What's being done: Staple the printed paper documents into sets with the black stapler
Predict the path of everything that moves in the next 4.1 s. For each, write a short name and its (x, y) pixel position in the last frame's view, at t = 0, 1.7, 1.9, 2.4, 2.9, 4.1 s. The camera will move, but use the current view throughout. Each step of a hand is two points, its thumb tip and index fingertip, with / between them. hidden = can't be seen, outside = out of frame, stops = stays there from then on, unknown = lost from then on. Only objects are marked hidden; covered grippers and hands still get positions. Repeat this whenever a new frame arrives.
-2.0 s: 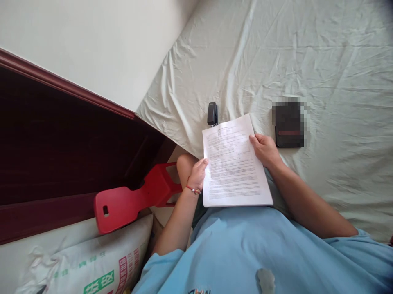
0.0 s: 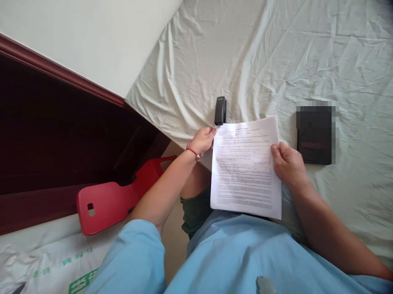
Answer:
left hand: (219, 128)/(216, 136) (221, 81)/(222, 88) (191, 96)/(195, 99) (191, 117)/(191, 112) (192, 117)/(192, 112) (198, 170)/(200, 172)
right hand: (272, 146)/(277, 156) (273, 144)/(278, 155) (270, 145)/(275, 156) (266, 148)/(265, 149) (267, 149)/(267, 149) (268, 150)/(268, 152)

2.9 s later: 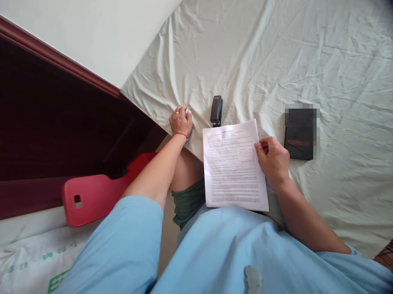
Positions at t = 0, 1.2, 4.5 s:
left hand: (189, 111)/(189, 107) (193, 162)/(194, 165) (207, 186)/(205, 190)

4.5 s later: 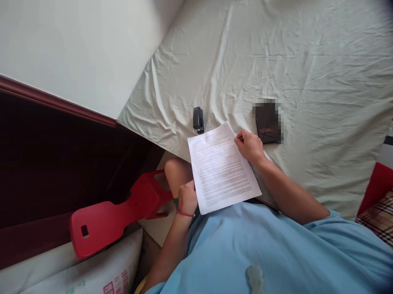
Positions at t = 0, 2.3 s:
left hand: (202, 185)/(201, 190) (206, 182)/(202, 182)

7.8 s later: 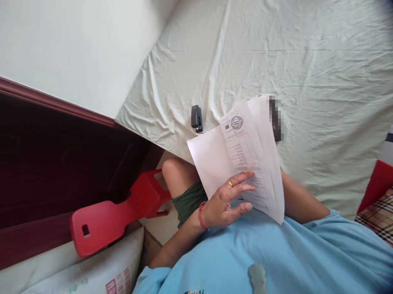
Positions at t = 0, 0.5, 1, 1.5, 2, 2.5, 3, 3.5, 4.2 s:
stack of printed white papers: (239, 159) (237, 159) (221, 167) stops
left hand: (253, 209)/(259, 191) (234, 188)/(237, 178) unknown

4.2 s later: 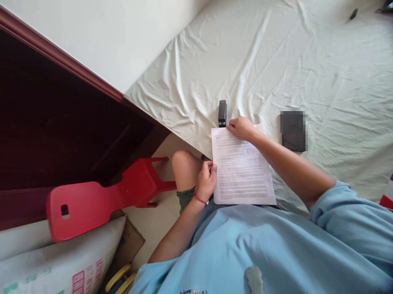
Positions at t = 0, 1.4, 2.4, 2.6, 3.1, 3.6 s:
stack of printed white papers: (243, 166) (245, 169) (243, 157) (243, 157) (243, 158) (239, 166)
left hand: (217, 163)/(215, 165) (217, 136)/(220, 144) (219, 145)/(221, 148) (219, 144)/(221, 149) (219, 144)/(220, 150) (213, 154)/(215, 161)
right hand: (229, 125)/(229, 130) (222, 130)/(222, 136) (230, 118)/(230, 122) (232, 116)/(223, 112) (230, 123)/(218, 123) (260, 138)/(265, 131)

